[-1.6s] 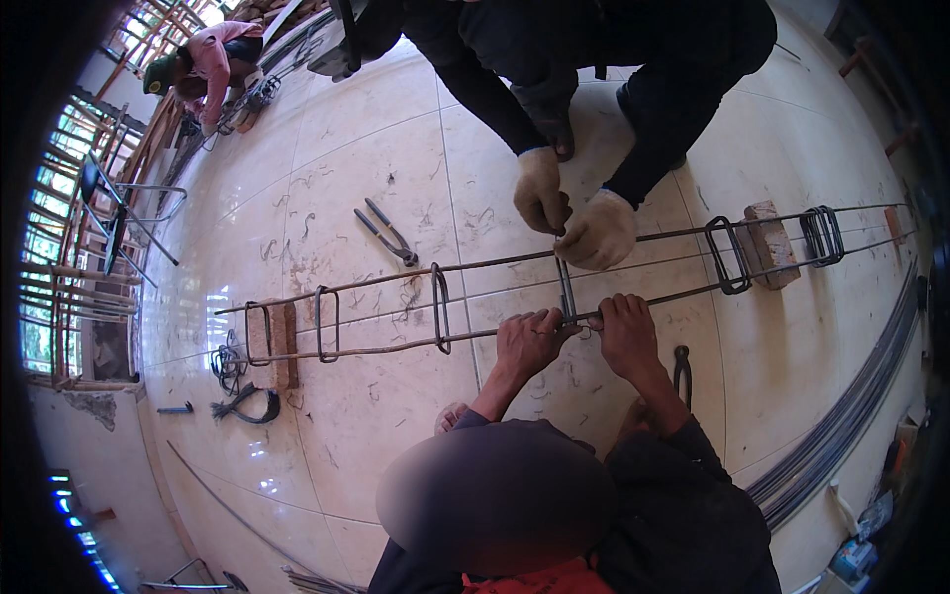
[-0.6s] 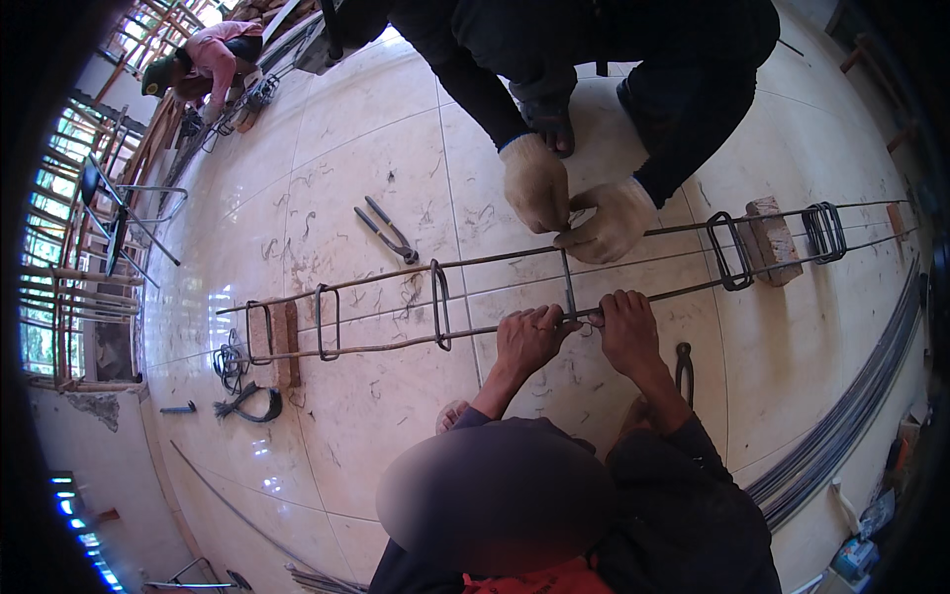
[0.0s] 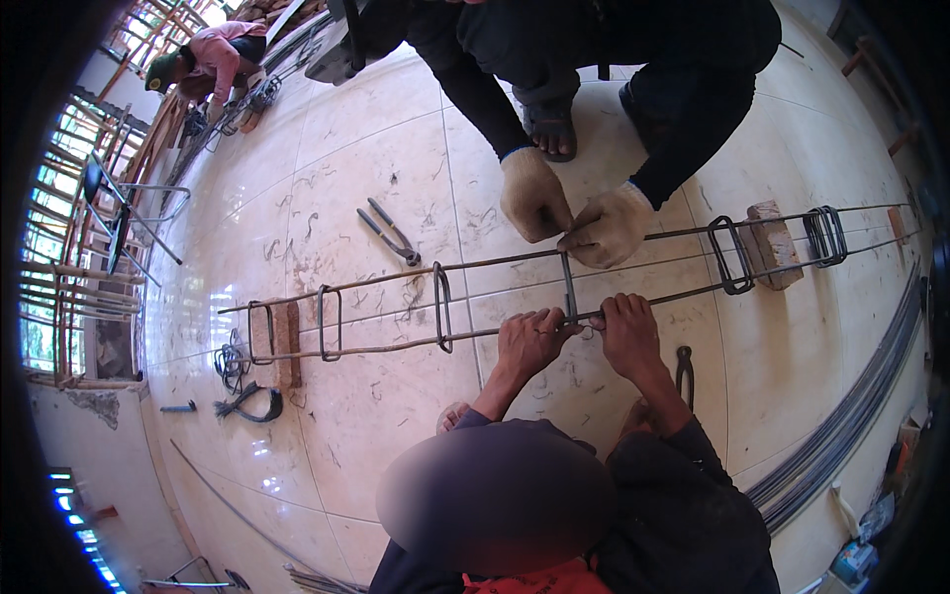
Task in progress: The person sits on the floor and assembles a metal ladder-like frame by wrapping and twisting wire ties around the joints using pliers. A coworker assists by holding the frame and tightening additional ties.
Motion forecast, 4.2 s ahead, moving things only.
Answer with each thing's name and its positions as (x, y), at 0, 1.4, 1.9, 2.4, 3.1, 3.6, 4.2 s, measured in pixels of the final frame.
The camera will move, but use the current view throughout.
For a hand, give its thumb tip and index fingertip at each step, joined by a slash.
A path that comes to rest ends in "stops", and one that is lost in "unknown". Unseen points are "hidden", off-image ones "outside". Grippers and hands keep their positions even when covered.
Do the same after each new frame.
left hand: (579, 328)/(555, 327) (579, 326)/(555, 325) (556, 368)/(552, 361) (532, 375)/(530, 369) (717, 489)/(735, 457) (751, 431)/(756, 407) (723, 430)/(732, 410)
right hand: (595, 318)/(607, 314) (598, 323)/(607, 309) (601, 322)/(603, 307) (603, 321)/(602, 308) (647, 296)/(651, 281) (646, 284)/(651, 272) (640, 291)/(644, 279)

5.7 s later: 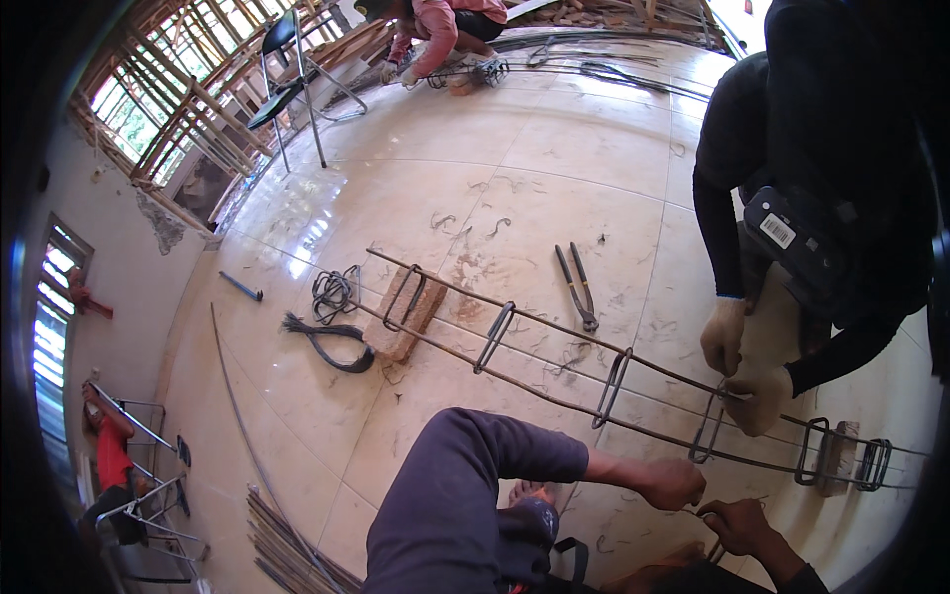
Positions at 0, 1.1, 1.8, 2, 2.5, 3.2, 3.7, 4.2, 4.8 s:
thin wire tie: (692, 511) (695, 511) (687, 521) (689, 516) (706, 514) hidden hidden (690, 530) (689, 530)
left hand: (685, 506)/(683, 500) (678, 505)/(678, 502) (666, 512)/(665, 505) (668, 512)/(669, 504) (682, 512)/(682, 503) (704, 523)/(706, 521) (683, 522)/(679, 525) (671, 509)/(666, 510) (668, 509)/(665, 509)
right hand: (702, 523)/(703, 517) (702, 527)/(703, 518) (701, 537)/(698, 531) (702, 536)/(702, 530) (713, 526)/(717, 530) (733, 519)/(739, 529) (715, 536)/(716, 539) (710, 548)/(708, 533) (710, 553)/(709, 536)

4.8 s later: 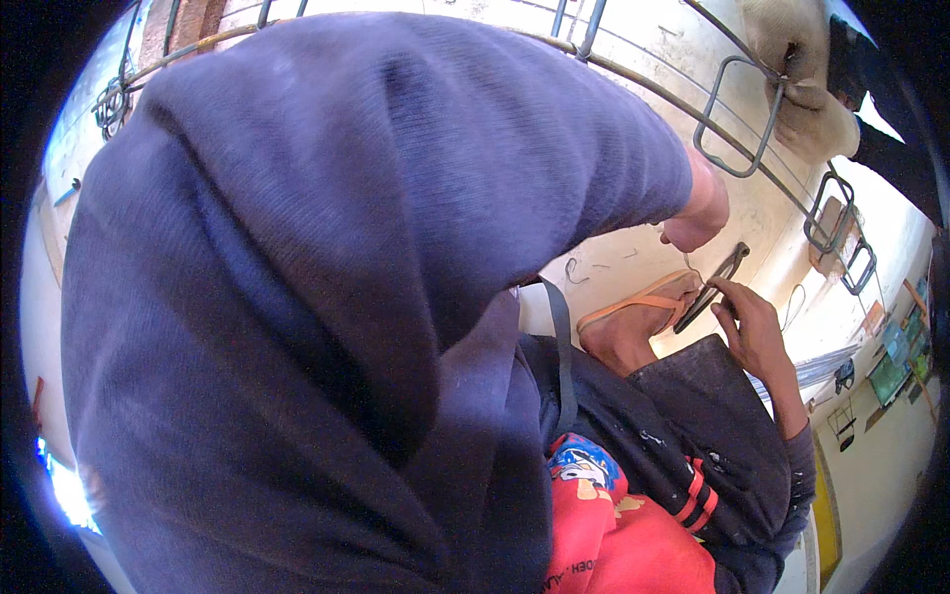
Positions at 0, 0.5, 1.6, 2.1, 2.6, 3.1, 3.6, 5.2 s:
thin wire tie: (692, 269) (689, 265) (680, 261) (679, 262) (684, 261) (687, 243) (657, 245) (645, 259)
rectangular steel stirrup: (739, 117) (739, 117) (739, 117) (739, 117) (739, 117) (739, 117) (721, 105) (725, 103)
left hand: (665, 232)/(655, 224) (659, 223)/(647, 216) (654, 219)/(643, 214) (647, 215)/(638, 212) (649, 217)/(638, 213) (734, 191)/(752, 158) (710, 179)/(697, 137) (737, 184)/(723, 131)
right hand: (717, 311)/(715, 282) (716, 312)/(712, 282) (712, 315)/(710, 280) (711, 315)/(705, 278) (723, 299)/(711, 274) (725, 294)/(721, 281) (691, 293)/(692, 271) (682, 300)/(684, 279)

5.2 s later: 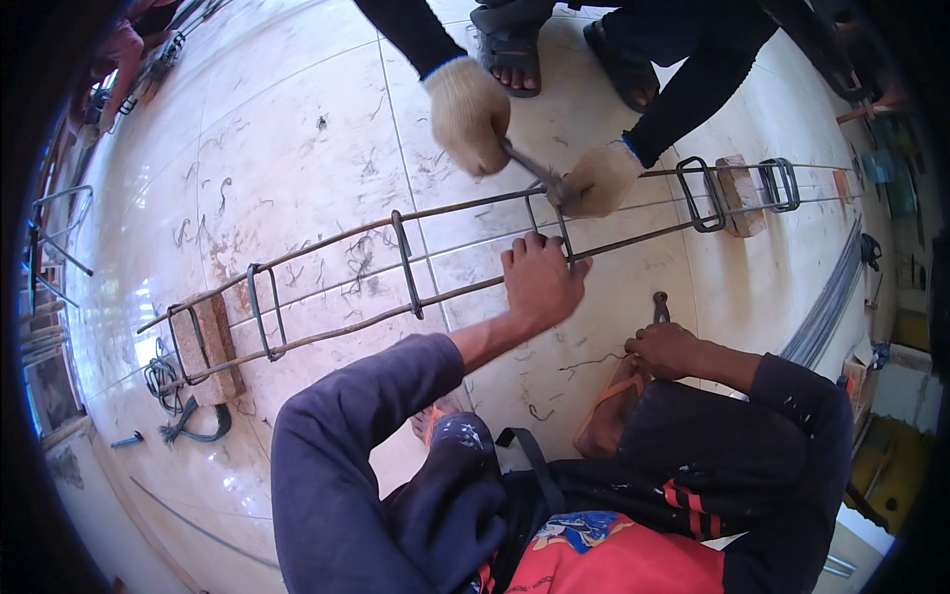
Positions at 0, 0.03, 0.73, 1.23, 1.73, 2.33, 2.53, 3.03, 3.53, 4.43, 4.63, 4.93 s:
left hand: (589, 271)/(559, 244) (593, 273)/(561, 245) (597, 401)/(589, 381) (594, 334)/(577, 310) (583, 299)/(544, 272) (598, 313)/(558, 271) (596, 313)/(558, 272) (588, 317)/(560, 273) (585, 317)/(561, 273) stops

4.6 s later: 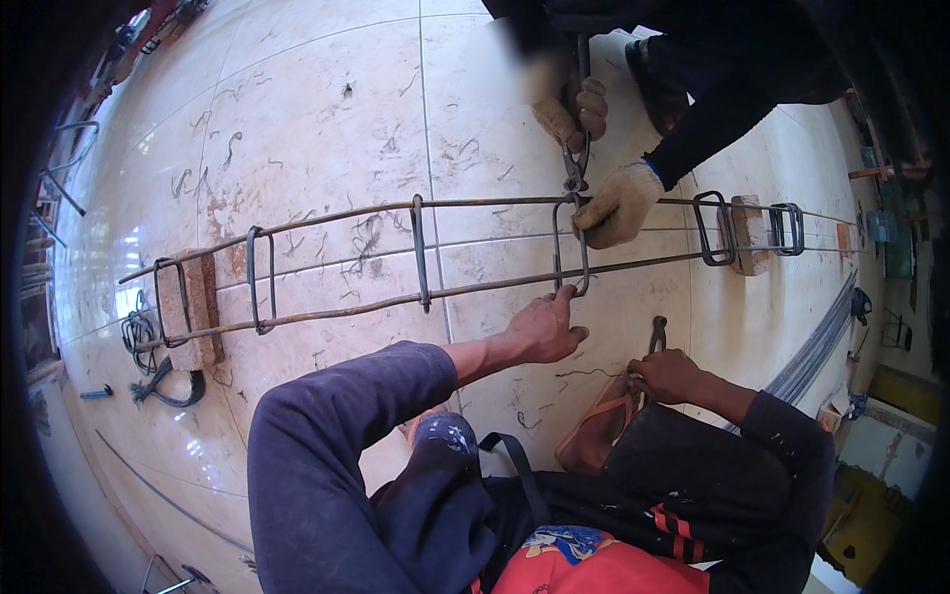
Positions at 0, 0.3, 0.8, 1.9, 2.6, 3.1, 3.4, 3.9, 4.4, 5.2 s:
thin wire tie: (594, 371) (594, 370) (589, 367) (572, 348) (579, 350) stops
left hand: (583, 331)/(563, 288) (584, 329)/(564, 285) (571, 279)/(569, 287) (573, 275)/(578, 273) (561, 279)/(567, 278) (562, 277)/(570, 280) (562, 275)/(570, 276) (568, 275)/(569, 280) stops
right hand: (631, 384)/(637, 373) (632, 384)/(638, 371) (630, 384)/(632, 369) (608, 370)/(610, 358) (612, 372)/(616, 361) (614, 374)/(618, 363) stops

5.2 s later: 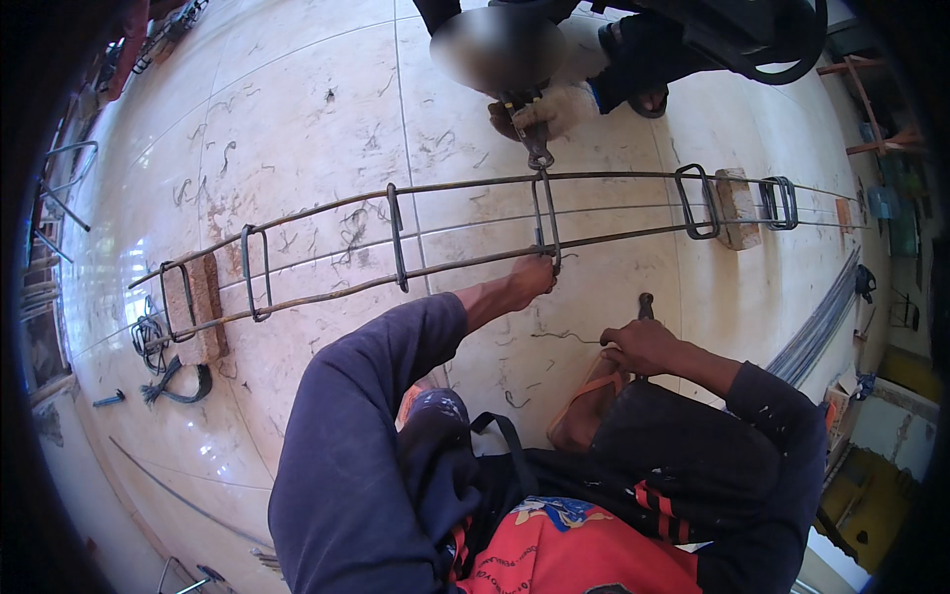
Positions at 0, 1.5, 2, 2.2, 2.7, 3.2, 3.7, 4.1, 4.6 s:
thin wire tie: (567, 334) (566, 330) (568, 329) (568, 330) (567, 329) (568, 312) (557, 313) (542, 294) (539, 280)
left hand: (554, 257)/(556, 262) (549, 257)/(552, 269) (550, 258)/(555, 268) (536, 268)/(533, 273) (541, 291)/(536, 247) (551, 272)/(521, 250) (549, 268)/(521, 259) stops
right hand: (605, 356)/(609, 343) (598, 353)/(604, 339) (599, 352)/(606, 339) (602, 351)/(607, 340) (601, 348)/(605, 338) (615, 333)/(608, 327) (607, 339)/(592, 328) (564, 326)/(556, 312) (540, 306)/(528, 297)

